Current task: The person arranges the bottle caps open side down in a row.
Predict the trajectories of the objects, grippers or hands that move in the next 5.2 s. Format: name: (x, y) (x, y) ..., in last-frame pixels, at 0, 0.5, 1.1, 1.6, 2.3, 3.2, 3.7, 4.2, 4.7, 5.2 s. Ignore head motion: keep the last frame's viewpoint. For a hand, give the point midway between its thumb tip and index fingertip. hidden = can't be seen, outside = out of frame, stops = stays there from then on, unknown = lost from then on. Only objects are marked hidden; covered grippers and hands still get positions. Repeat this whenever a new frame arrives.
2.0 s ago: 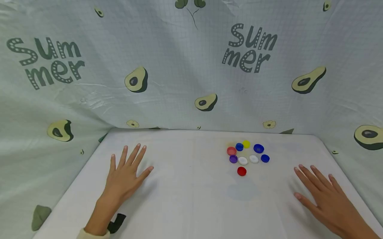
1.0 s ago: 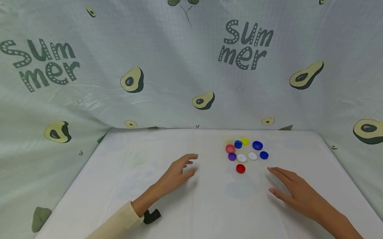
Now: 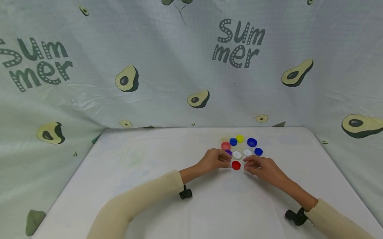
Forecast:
red bottle cap: (236, 165) (237, 166) (237, 160) (238, 157) (234, 155) (204, 145) (192, 141) (179, 140) (171, 139) (169, 141)
left hand: (229, 163) (234, 165) (233, 159) (233, 157) (230, 154) (200, 146) (188, 142) (176, 140) (167, 140) (166, 142)
right hand: (241, 166) (238, 167) (237, 161) (238, 159) (233, 157) (203, 146) (191, 142) (178, 140) (169, 140) (168, 142)

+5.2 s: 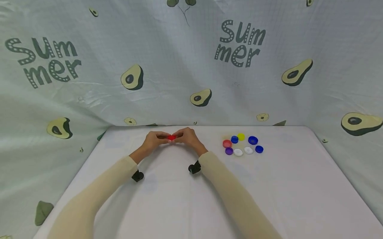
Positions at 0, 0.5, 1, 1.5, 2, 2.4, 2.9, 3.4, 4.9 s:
purple bottle cap: hidden hidden hidden hidden (230, 151) (230, 151) (230, 151) (230, 151) (224, 144)
left hand: (169, 139) (169, 141) (169, 143) (176, 142) (197, 147) (211, 146) (222, 151) (227, 152) (220, 144)
right hand: (170, 139) (171, 141) (172, 142) (198, 148) (236, 153) (241, 153) (230, 151) (229, 152) (222, 146)

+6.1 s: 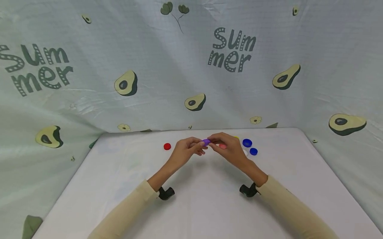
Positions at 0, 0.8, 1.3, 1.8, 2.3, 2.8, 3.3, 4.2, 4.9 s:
purple bottle cap: (206, 142) (201, 143) (193, 139) (188, 139) (185, 141) (181, 140) (181, 140) (179, 144) (175, 144)
left hand: (202, 144) (198, 144) (189, 140) (184, 140) (181, 142) (177, 141) (177, 141) (175, 144) (171, 145)
right hand: (207, 143) (202, 144) (192, 141) (188, 140) (184, 142) (180, 141) (180, 141) (177, 144) (174, 145)

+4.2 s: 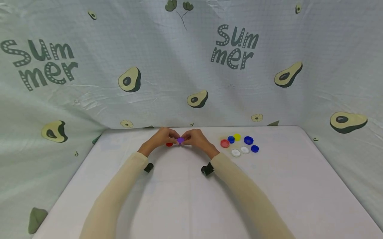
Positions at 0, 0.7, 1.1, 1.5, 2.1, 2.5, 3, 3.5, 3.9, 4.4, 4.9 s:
left hand: (177, 141) (174, 142) (173, 143) (173, 143) (178, 141) (194, 145) (219, 149) (229, 150) stops
right hand: (179, 141) (176, 142) (175, 142) (175, 143) (193, 141) (220, 141) (240, 151) (239, 153) (239, 154) (236, 156) (235, 157)

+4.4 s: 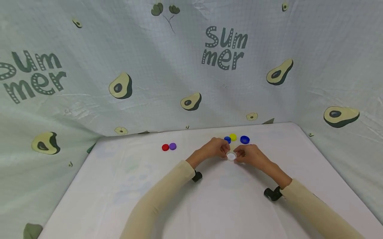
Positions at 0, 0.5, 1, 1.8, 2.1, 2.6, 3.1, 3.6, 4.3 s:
white bottle cap: (231, 156) (231, 157) (230, 156) (222, 150) (218, 150) (213, 150) (207, 150) (201, 151) (196, 153)
left hand: (225, 154) (225, 154) (225, 156) (217, 150) (214, 150) (208, 150) (202, 150) (196, 152) (191, 154)
right hand: (233, 157) (231, 158) (230, 159) (221, 152) (218, 152) (213, 152) (207, 151) (201, 152) (196, 153)

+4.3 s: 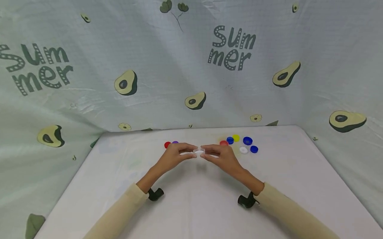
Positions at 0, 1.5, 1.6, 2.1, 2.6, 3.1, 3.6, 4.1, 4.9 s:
white bottle cap: (199, 152) (197, 151) (196, 150) (191, 142) (187, 137) (185, 137) (185, 139) (184, 140) (183, 142)
left hand: (194, 153) (190, 149) (190, 148) (186, 144) (183, 138) (181, 139) (181, 140) (180, 141) (179, 144)
right hand: (199, 153) (195, 151) (195, 151) (190, 143) (186, 138) (183, 139) (184, 140) (183, 140) (182, 144)

